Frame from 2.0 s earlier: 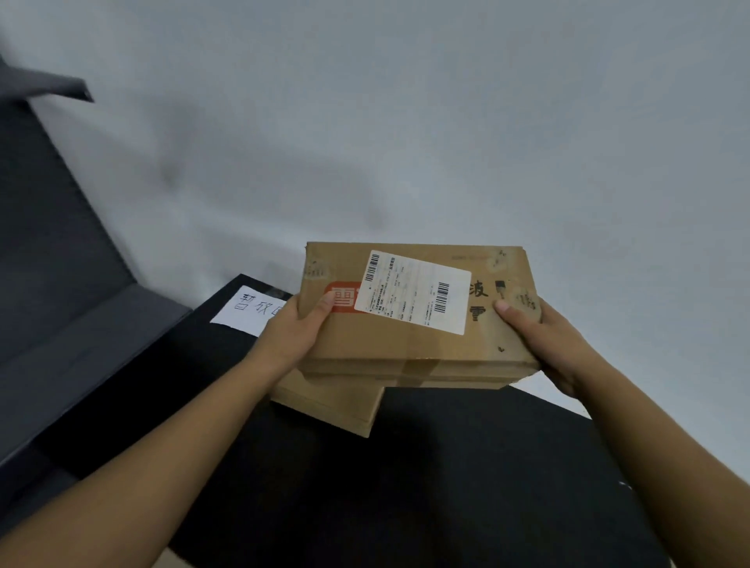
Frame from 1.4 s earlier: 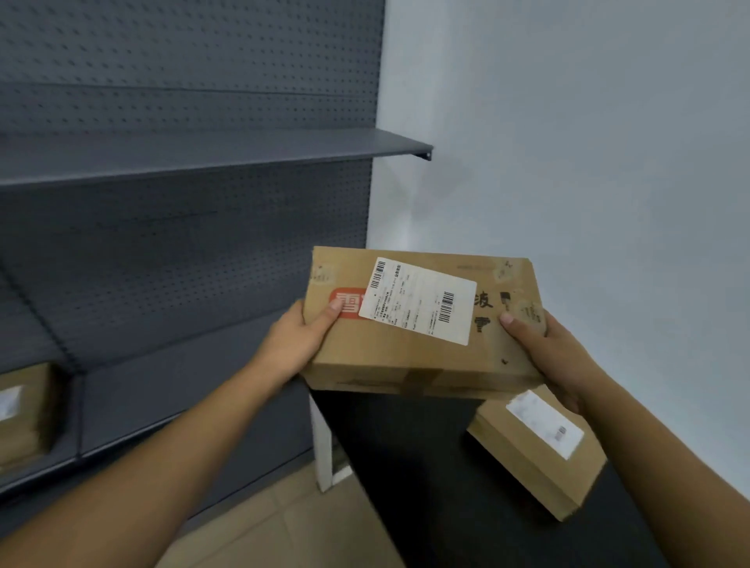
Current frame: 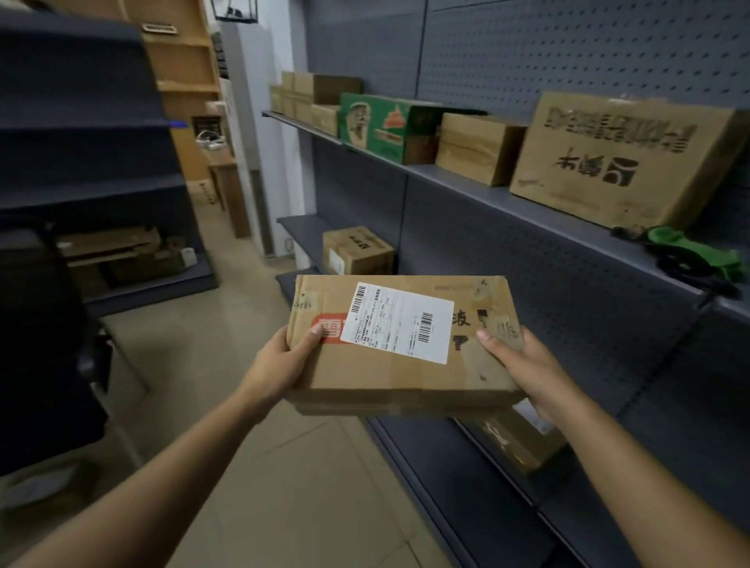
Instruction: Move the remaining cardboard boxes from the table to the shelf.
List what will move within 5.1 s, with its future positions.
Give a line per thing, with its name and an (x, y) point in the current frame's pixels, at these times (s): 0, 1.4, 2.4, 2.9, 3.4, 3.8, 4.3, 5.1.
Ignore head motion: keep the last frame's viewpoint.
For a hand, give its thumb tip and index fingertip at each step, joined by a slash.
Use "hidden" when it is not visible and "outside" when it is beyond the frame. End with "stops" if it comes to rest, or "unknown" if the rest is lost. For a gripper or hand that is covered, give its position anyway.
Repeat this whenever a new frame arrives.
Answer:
rectangular cardboard box with red mark and white label: (404, 340) (221, 226) (211, 181) (239, 176) (268, 177) (282, 178) (300, 195) (311, 208)
left hand: (321, 321)/(312, 326) (161, 215)/(159, 226) (171, 169)/(173, 182) (209, 166)/(208, 178) (246, 170)/(247, 178) (272, 177)/(275, 185) (297, 192)/(298, 202) (310, 203)/(312, 211)
right hand: (478, 332)/(484, 324) (260, 206)/(271, 209) (242, 173)/(251, 175) (267, 173)/(273, 175) (291, 177)/(302, 184) (303, 185)/(312, 191) (318, 207)/(329, 214) (328, 223)/(342, 231)

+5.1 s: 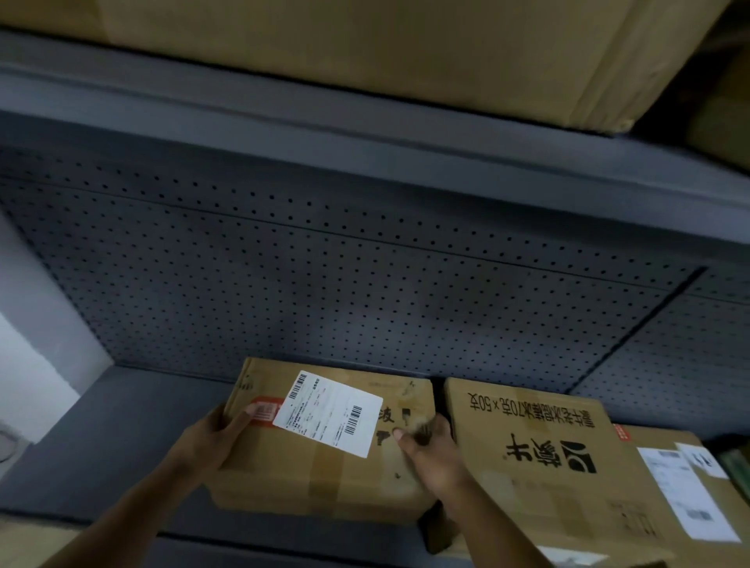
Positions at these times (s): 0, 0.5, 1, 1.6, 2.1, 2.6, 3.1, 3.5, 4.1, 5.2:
rectangular cardboard box with red mark and white label: (328, 436) (340, 457) (304, 510) hidden hidden hidden hidden hidden hidden hidden
left hand: (259, 398)/(242, 401) (282, 406)/(278, 396) (536, 549)/(518, 501) outside unknown
right hand: (396, 430)/(428, 414) (421, 434)/(422, 405) outside unknown

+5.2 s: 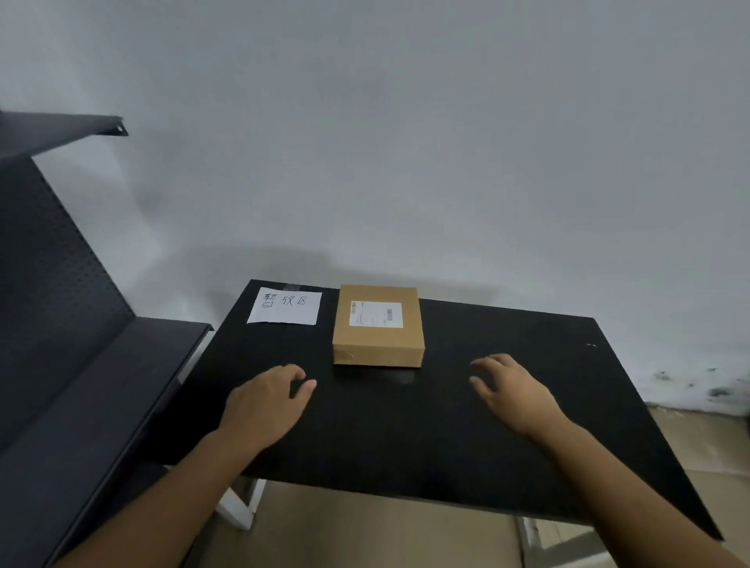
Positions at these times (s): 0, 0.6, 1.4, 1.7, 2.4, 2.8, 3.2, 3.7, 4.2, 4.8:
square cardboard box with white label: (379, 323) (379, 323) (378, 325) (379, 328) (363, 302) (285, 301) (151, 355) outside hidden hidden
left hand: (314, 381)/(308, 373) (336, 318)/(320, 308) (350, 316)/(338, 319) (351, 319)/(342, 320) (332, 298)/(322, 298) (251, 311)/(234, 311) (98, 394)/(70, 403) unknown
right hand: (470, 379)/(470, 360) (435, 320)/(446, 300) (397, 317)/(419, 317) (400, 323)/(417, 321) (390, 296)/(402, 286) (319, 286)/(325, 272) (195, 326)/(203, 297) outside unknown

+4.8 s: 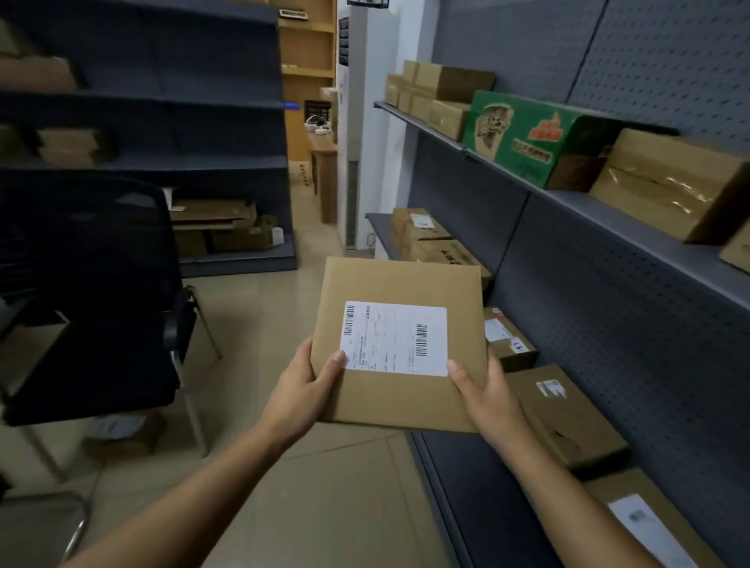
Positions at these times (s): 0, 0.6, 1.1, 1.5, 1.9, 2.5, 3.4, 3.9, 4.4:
square cardboard box with white label: (400, 343) (319, 259) (307, 207) (312, 180) (310, 166) (317, 149) (356, 153) (376, 174) (389, 204)
left hand: (340, 349)/(327, 331) (272, 259)/(265, 253) (271, 208)/(267, 205) (283, 181)/(278, 179) (285, 164)/(281, 163) (295, 142)/(294, 144) (341, 145)/(342, 148) (366, 166)/(368, 170) (381, 194)/(382, 200)
right hand: (450, 360)/(465, 334) (352, 263)/(370, 252) (335, 215)/(347, 206) (336, 187)/(345, 179) (331, 174)/(338, 168) (333, 157)/(341, 153) (365, 157)/(374, 159) (378, 178)/(390, 184) (391, 208)/(399, 214)

